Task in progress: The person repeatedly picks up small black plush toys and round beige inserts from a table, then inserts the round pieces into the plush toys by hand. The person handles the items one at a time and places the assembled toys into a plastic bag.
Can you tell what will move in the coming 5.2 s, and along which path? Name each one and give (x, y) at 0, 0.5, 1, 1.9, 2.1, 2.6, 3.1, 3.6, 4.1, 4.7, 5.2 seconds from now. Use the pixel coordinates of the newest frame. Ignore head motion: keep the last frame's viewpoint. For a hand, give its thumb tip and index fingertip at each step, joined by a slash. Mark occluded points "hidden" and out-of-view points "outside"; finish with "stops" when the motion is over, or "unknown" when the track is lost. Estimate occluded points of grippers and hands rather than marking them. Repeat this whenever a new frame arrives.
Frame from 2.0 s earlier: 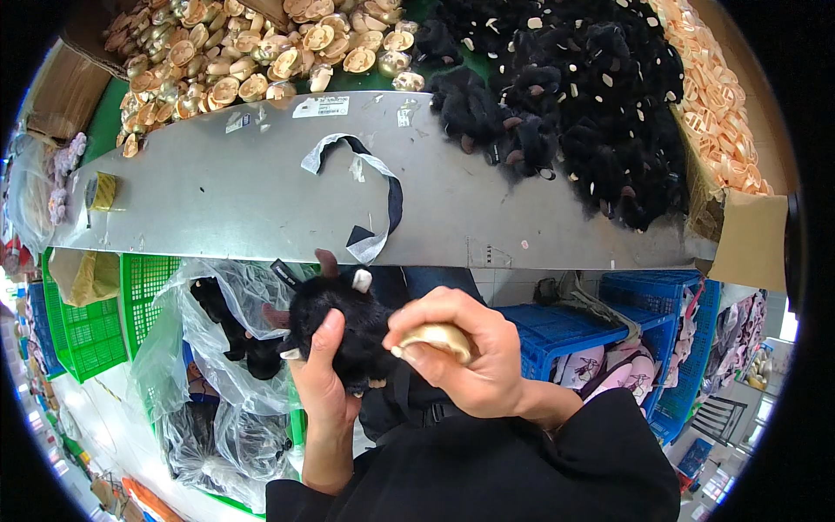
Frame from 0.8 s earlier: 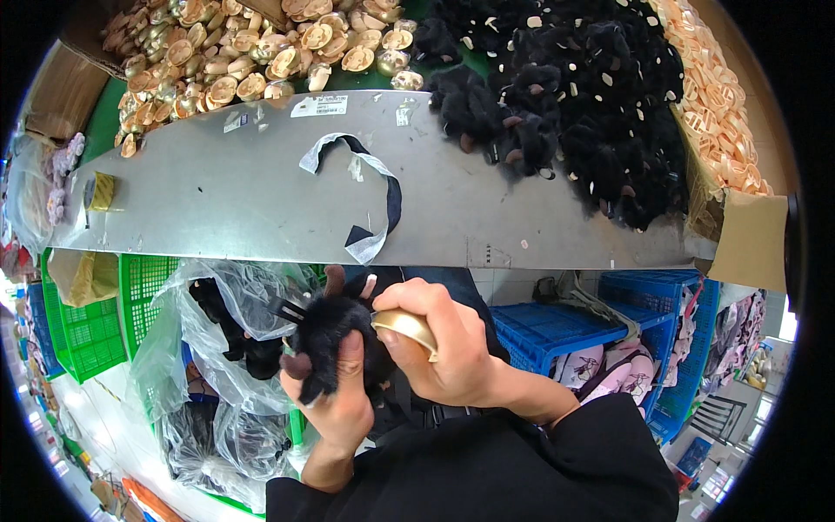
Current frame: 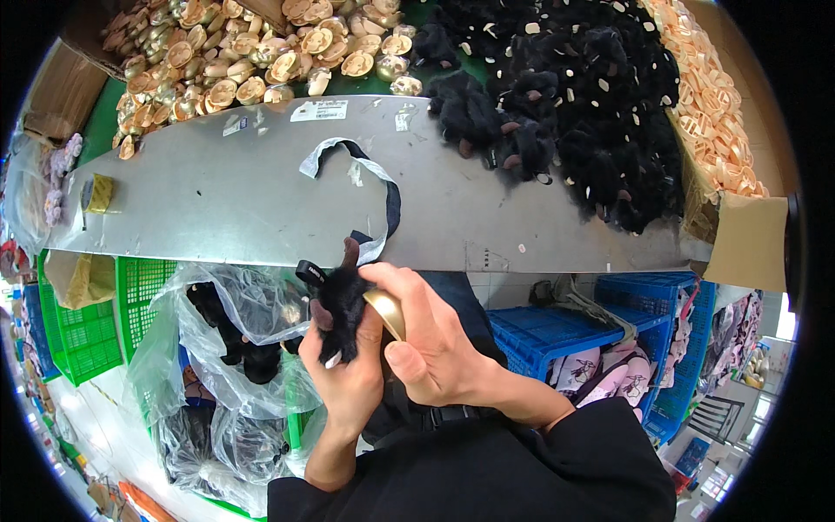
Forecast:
black plush toy: (342, 311) (337, 306) (359, 328) (370, 352) (374, 353) (365, 336) (360, 336) (356, 333) (381, 336) (406, 364) (407, 362)
gold dome insert: (385, 313) (386, 326) (407, 325) (401, 314) (400, 314) (413, 343) (401, 325) (394, 316) (418, 344) (424, 385) (434, 386)
left hand: (371, 313)/(359, 295) (368, 316)/(354, 300) (356, 329)/(356, 313) (371, 387)/(374, 330) (395, 385)/(386, 340) (380, 360)/(368, 321) (359, 345)/(353, 312) (373, 333)/(356, 323) (398, 350)/(375, 336) (412, 376)/(397, 355) (404, 376)/(391, 359)
right hand: (371, 343)/(373, 272) (379, 361)/(348, 306) (375, 347)/(388, 307) (379, 346)/(379, 313) (377, 334)/(381, 309) (401, 357)/(397, 323) (376, 340)/(390, 304) (375, 316)/(380, 279) (428, 359)/(392, 308) (431, 411)/(446, 367) (435, 417)/(405, 356)

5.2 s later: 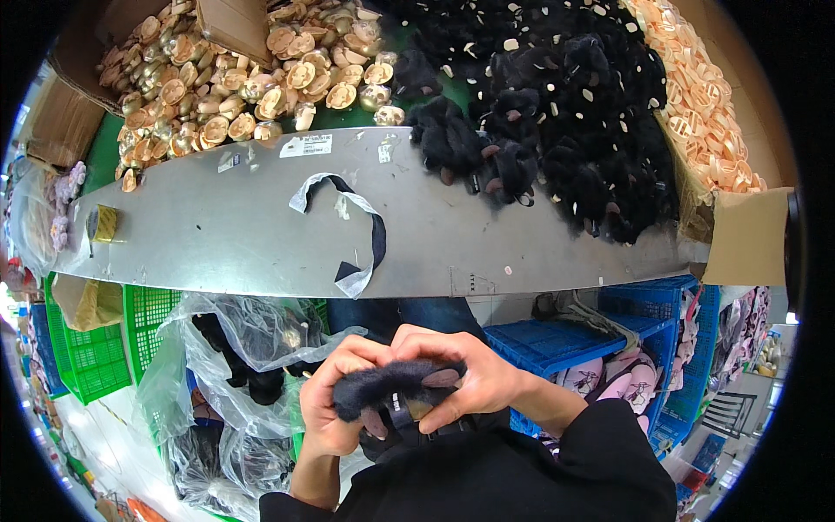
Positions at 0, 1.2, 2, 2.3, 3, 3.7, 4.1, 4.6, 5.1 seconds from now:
black plush toy: (391, 386) (411, 436) (371, 402) (387, 418) (372, 396) (359, 369) (369, 372) (369, 351) (379, 328)
left hand: (388, 399)/(376, 383) (419, 434)/(380, 436) (392, 408)/(354, 396) (408, 412)/(373, 390) (356, 381)/(341, 392) (369, 373)/(300, 350) (371, 377)/(330, 348) (388, 377)/(353, 312) (365, 336)/(359, 308)
right hand: (419, 436)/(391, 380) (431, 441)/(430, 433) (385, 428)/(395, 411) (407, 424)/(417, 415) (385, 398)/(357, 360) (380, 371)/(374, 338) (383, 385)/(385, 352) (404, 371)/(393, 366) (673, 138)/(689, 130)

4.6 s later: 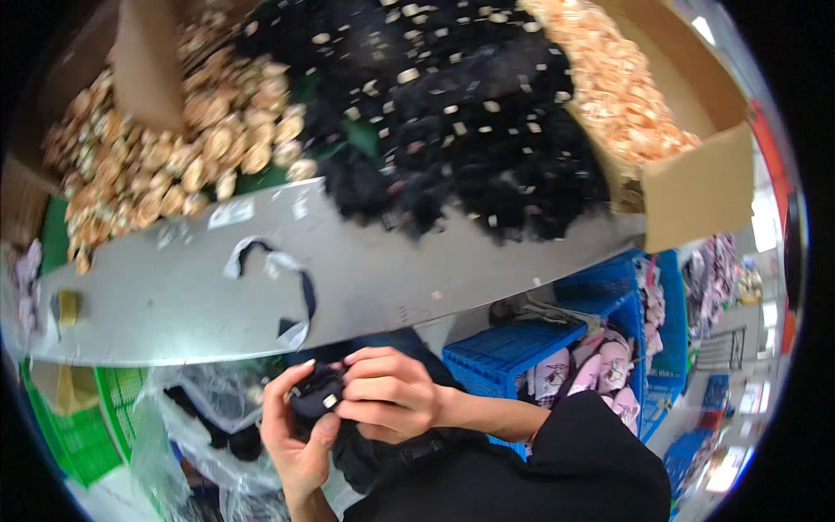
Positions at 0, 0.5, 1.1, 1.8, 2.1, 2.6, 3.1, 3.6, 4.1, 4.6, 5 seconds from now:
black plush toy: (317, 395) (325, 371) (318, 379) (313, 423) (312, 412) (279, 395) (285, 380) (291, 370) (285, 380) (290, 383) (242, 436)
beige slotted round insert: hidden (597, 116) (510, 157) (317, 410) (325, 411) (300, 421) (297, 402) (296, 393) (290, 385) hidden hidden
left hand: (339, 415)/(297, 363) (314, 382)/(304, 357) (323, 387)/(303, 362) (337, 418)/(323, 392) (349, 403)/(294, 388) (283, 397)/(248, 389) (266, 417)/(269, 393) (292, 392)/(288, 400) (295, 387)/(295, 395) (279, 409)/(275, 414) (203, 429)/(210, 435)
right hand: (354, 407)/(341, 405) (587, 124)/(604, 111) (524, 150)/(501, 132) (306, 394)/(287, 377) (294, 378)/(314, 381) (272, 392)/(299, 389) (286, 412)/(334, 404) (301, 387)/(317, 384) (294, 384)/(277, 365) (305, 367)/(295, 339) (236, 176)/(249, 168)

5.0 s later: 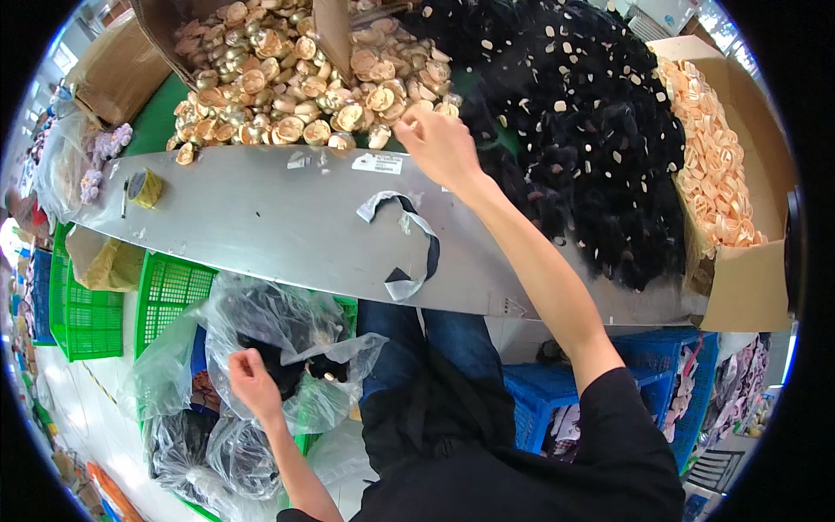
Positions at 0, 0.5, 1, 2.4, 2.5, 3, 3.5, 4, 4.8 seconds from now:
black plush toy: (478, 124) (481, 126) (484, 129) (409, 359) (409, 362) (388, 354) (371, 341) (374, 352) (375, 358)
gold dome insert: hidden (471, 96) hidden (456, 363) (455, 361) (439, 371) (451, 345) (467, 365) (449, 355)
left hand: (250, 351)/(254, 359) (287, 340)/(284, 331) (304, 327)/(294, 300) (391, 352)/(388, 321) (390, 356)/(394, 315) (357, 349)/(372, 331) (374, 335)/(368, 316) (362, 338)/(359, 322) (386, 357)/(380, 341)
right hand: (399, 134)/(408, 132) (481, 87)/(466, 83) (489, 141)/(491, 118) (432, 335)/(424, 331) (429, 332)/(419, 327) (415, 341)/(407, 340) (446, 320)/(442, 304) (465, 366)/(462, 341) (430, 356)/(422, 321)

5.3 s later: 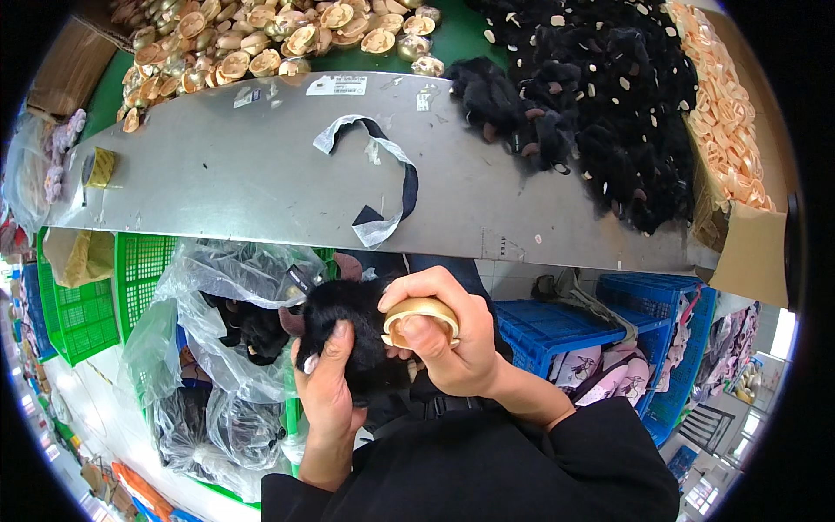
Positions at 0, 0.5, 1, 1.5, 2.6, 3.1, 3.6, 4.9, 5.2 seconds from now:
black plush toy: (350, 329) (335, 330) (339, 305) (363, 334) (403, 351) (373, 328) (384, 320) (396, 308) (400, 313)
gold dome insert: (420, 324) (397, 322) (379, 300) (423, 321) (423, 295) (421, 324) (437, 323) (433, 290) (435, 314)
left hand: (327, 321)/(345, 308) (346, 338)/(329, 312) (333, 320)/(349, 301) (338, 327)/(354, 310) (414, 386)/(404, 313) (394, 352)/(385, 307) (394, 340)/(395, 312) (410, 313)/(393, 302) (427, 325)/(392, 315)
right hand: (394, 327)/(388, 303) (371, 317)/(380, 291) (352, 348)/(345, 286) (378, 346)/(392, 309) (390, 315)/(398, 293) (428, 315)/(401, 301) (441, 320)/(414, 291) (409, 280)/(419, 252) (433, 303)/(424, 259)

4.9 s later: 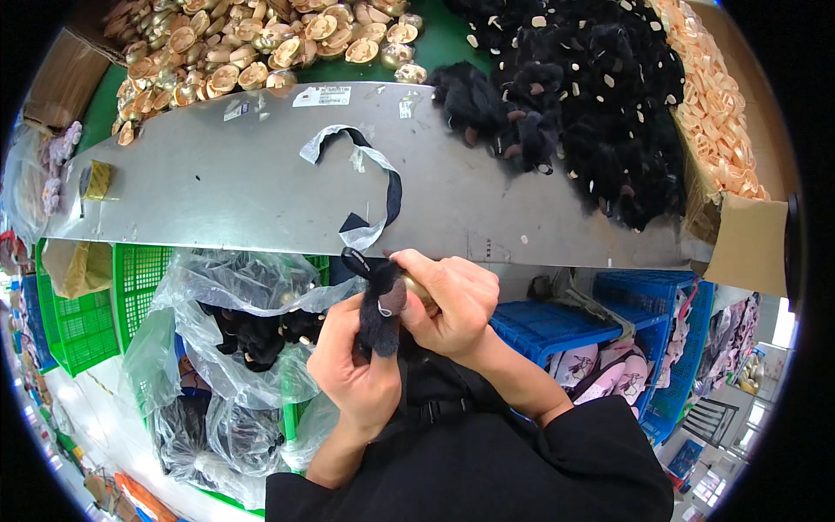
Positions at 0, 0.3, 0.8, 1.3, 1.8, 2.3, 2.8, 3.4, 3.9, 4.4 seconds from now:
black plush toy: (381, 311) (385, 315) (384, 335) (394, 354) (394, 419) (385, 421) (381, 414) (356, 389) (368, 379) (336, 350)
gold dome insert: (416, 292) (418, 315) (415, 347) (385, 378) hidden hidden hidden hidden hidden hidden
left hand: (395, 316)/(379, 306) (412, 327)/(377, 317) (396, 351)/(376, 334) (375, 355)/(368, 338) (395, 437)/(378, 428) (398, 452)/(363, 450) (382, 433)/(357, 431) (359, 392)/(333, 403) (369, 393)/(324, 392) (359, 387)/(305, 386)
right hand: (392, 284)/(401, 255) (415, 304)/(406, 262) (441, 364)/(381, 313) (398, 404)/(392, 355) (409, 438)/(407, 424) (404, 441)/(392, 424) (400, 444)/(407, 427) (371, 420)/(372, 404) (380, 403)/(368, 376) (367, 404)/(350, 393)

